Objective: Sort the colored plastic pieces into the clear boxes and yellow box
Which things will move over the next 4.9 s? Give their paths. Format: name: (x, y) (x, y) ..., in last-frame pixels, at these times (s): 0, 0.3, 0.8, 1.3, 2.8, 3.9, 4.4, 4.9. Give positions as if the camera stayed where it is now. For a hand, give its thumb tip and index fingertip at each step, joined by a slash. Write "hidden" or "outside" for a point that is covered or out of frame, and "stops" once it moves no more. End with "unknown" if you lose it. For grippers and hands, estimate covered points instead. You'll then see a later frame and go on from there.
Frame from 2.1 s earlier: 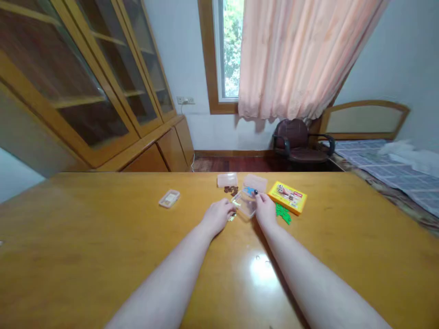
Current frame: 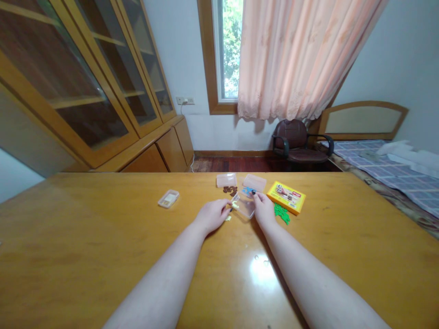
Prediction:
left hand: (230, 209)/(233, 207) (228, 215)/(229, 210) (228, 218)/(229, 216) (228, 216)/(229, 217) (229, 213)/(230, 213) (229, 215)/(226, 214) (228, 212)/(225, 212) (224, 201)/(225, 201)

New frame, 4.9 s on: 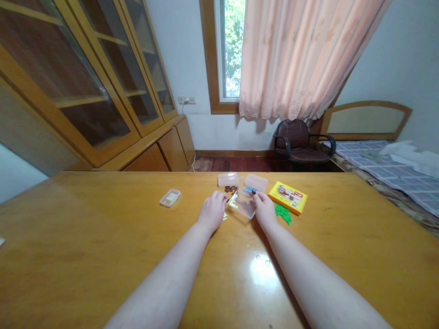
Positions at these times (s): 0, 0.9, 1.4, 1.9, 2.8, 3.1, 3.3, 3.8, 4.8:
left hand: (226, 201)/(226, 200) (234, 210)/(232, 196) (228, 208)/(228, 208) (230, 211)/(230, 210) (231, 208)/(231, 207) (228, 203)/(230, 197) (224, 202)/(225, 202) (224, 209)/(225, 209) (225, 202)/(226, 200)

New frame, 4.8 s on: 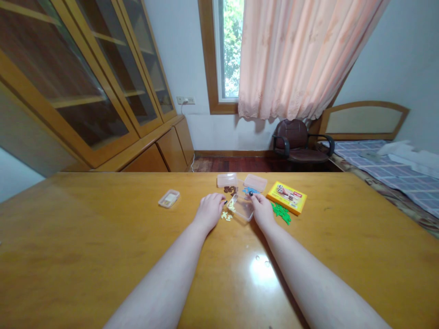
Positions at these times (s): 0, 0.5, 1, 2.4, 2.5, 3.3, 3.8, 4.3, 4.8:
left hand: (224, 203)/(225, 201) (224, 210)/(221, 212) (222, 207)/(219, 210) (225, 206)/(226, 196) (224, 207)/(225, 197) (221, 204)/(221, 205) (223, 199)/(223, 199) (226, 208)/(227, 208) (226, 209)/(226, 211)

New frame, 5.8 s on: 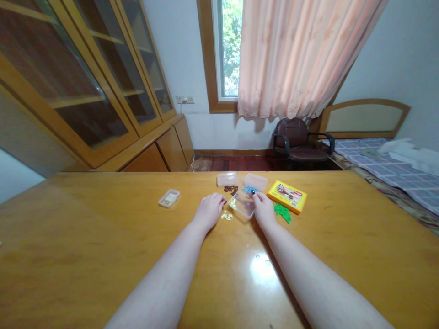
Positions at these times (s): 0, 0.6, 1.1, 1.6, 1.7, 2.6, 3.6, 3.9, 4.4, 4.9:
left hand: (224, 202)/(224, 204) (226, 208)/(224, 210) (223, 199)/(223, 201) (227, 209)/(221, 207) (231, 216)/(224, 212) (226, 211)/(229, 208) (226, 209)/(227, 209) (225, 205)/(226, 204) (224, 202)/(227, 199) (228, 210)/(232, 211)

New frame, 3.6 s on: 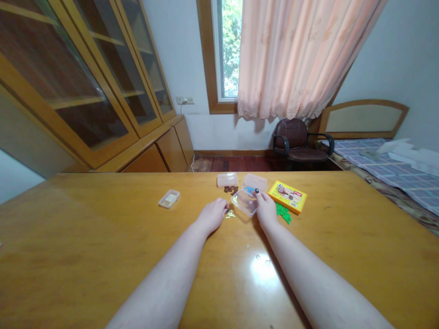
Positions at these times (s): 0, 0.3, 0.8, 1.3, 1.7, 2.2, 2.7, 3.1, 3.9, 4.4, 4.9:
left hand: (227, 210)/(227, 209) (225, 206)/(226, 205) (224, 203)/(228, 200) (228, 211)/(232, 211) (229, 209)/(229, 211) (223, 198)/(225, 198) (231, 208)/(232, 209) (232, 209)/(232, 213) (231, 208)/(232, 211) stops

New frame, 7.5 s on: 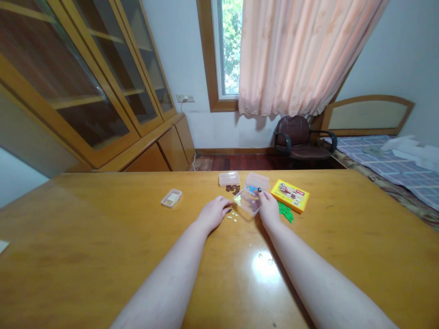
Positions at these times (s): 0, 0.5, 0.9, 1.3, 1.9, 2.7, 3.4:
left hand: (229, 209)/(232, 206) (228, 209)/(228, 209) (226, 199)/(229, 198) (229, 205)/(229, 206) (230, 207)/(230, 208) (232, 205)/(233, 206) (227, 206)/(227, 206)
right hand: (258, 191)/(254, 192) (258, 191)/(253, 193) (251, 195)/(247, 198) (258, 191)/(253, 193) (258, 191)/(253, 192) (258, 191)/(254, 192) (255, 192)/(251, 194)

